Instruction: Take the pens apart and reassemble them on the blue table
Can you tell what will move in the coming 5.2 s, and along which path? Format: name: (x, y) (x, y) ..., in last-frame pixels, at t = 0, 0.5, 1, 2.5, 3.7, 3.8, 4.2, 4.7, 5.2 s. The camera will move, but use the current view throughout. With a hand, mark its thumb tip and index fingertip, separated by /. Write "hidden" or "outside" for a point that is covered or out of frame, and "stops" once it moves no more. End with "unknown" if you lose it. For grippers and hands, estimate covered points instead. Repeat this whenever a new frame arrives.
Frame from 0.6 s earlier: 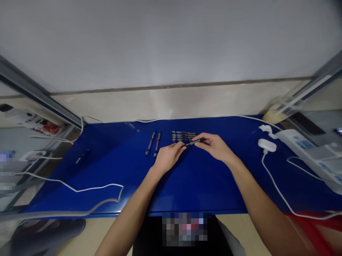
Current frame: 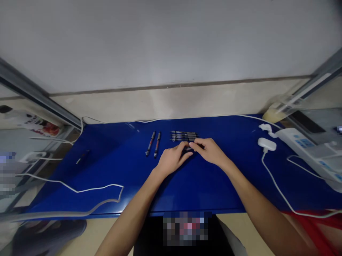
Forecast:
gray and black click pen: (188, 147) (188, 148) (188, 148) (216, 138) (219, 133) stops
left hand: (189, 151)/(187, 149) (189, 151)/(186, 151) (190, 154)/(186, 151) (151, 238)/(159, 233) (158, 229)/(160, 220) (159, 229)/(160, 220) (165, 233)/(161, 219) (162, 226)/(160, 218) (160, 229)/(160, 218)
right hand: (190, 145)/(195, 152) (191, 148)/(194, 152) (190, 146)/(193, 155) (232, 119)/(230, 134) (241, 117)/(236, 133) (241, 116)/(236, 132) (240, 117)/(236, 133) (241, 117)/(238, 133) (240, 116)/(238, 132)

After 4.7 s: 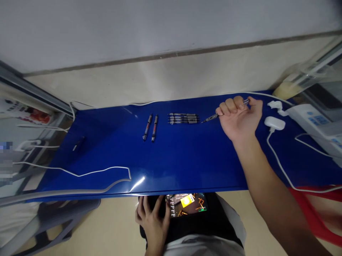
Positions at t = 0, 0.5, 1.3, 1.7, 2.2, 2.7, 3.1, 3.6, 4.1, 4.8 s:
left hand: (164, 202)/(162, 195) (162, 205)/(162, 195) (165, 210)/(164, 196) (164, 205)/(163, 196) (162, 205)/(162, 196) (167, 209)/(164, 195) (165, 209)/(163, 195) (165, 205)/(163, 196) (163, 206)/(163, 196) (164, 202)/(163, 195)

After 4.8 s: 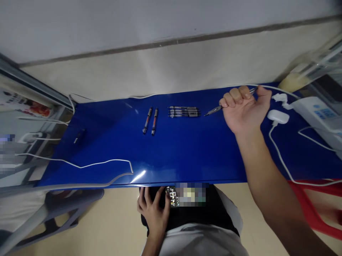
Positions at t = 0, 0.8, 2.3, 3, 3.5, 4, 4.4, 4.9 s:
gray and black click pen: (229, 103) (229, 103) (222, 106) (184, 102) (163, 111) (153, 114) (153, 117) (150, 121)
left hand: (164, 193)/(163, 187) (166, 198)/(163, 187) (180, 150)/(186, 146) (167, 96)/(170, 98) (170, 105)/(168, 112) (158, 110)/(150, 104) (155, 111)/(148, 108) (187, 120)/(187, 118)
right hand: (261, 78)/(251, 101) (262, 75)/(250, 101) (256, 76)/(238, 104) (204, 101)/(198, 115) (186, 123)/(187, 126) (194, 119)/(191, 115) (194, 120)/(190, 119) (192, 118)/(189, 118)

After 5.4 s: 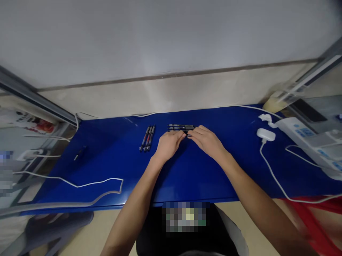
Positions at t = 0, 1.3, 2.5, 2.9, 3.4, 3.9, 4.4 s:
left hand: (185, 135)/(182, 140) (185, 138)/(185, 137) (185, 136)/(182, 139) (177, 130)/(176, 136) (174, 129)/(169, 139) stops
right hand: (189, 137)/(186, 136) (191, 135)/(187, 128) (196, 125)/(196, 137) (194, 130)/(195, 130) (193, 131)/(195, 133) stops

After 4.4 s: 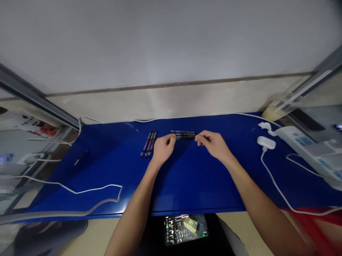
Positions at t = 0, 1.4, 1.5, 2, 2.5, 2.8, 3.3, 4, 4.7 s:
left hand: (174, 135)/(170, 145) (174, 135)/(170, 145) (174, 135)/(169, 146) (174, 135)/(169, 146) (174, 135)/(170, 146) (174, 135)/(170, 146) (187, 144)/(185, 147) (182, 139)/(182, 140) (187, 142)/(184, 141)
right hand: (196, 136)/(196, 142) (196, 136)/(198, 144) (195, 138)/(197, 141) (196, 136)/(196, 141) (195, 136)/(197, 143) (196, 135)/(197, 141) (190, 141)/(192, 149) (206, 134)/(207, 134) (195, 137)/(194, 136)

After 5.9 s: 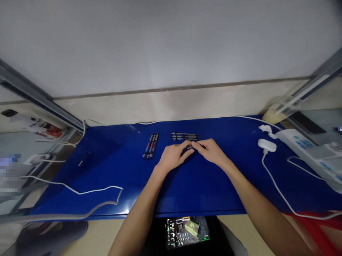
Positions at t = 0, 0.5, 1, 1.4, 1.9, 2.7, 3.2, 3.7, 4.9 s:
gray and black click pen: (190, 146) (191, 144) (184, 140) (202, 141) (216, 138) stops
left hand: (193, 150)/(191, 146) (193, 149)/(191, 149) (185, 139)/(182, 138) (200, 152)/(196, 147) (166, 242)/(175, 238) (162, 238)/(166, 222) (161, 238)/(164, 221) (164, 244)/(166, 223) (164, 245)/(165, 224)
right hand: (192, 143)/(201, 153) (193, 141)/(197, 150) (192, 140)/(190, 146) (206, 130)/(203, 136) (233, 121)/(229, 136) (236, 121)/(232, 136) (236, 120)/(231, 135) (238, 119)/(231, 135) (239, 119)/(234, 134)

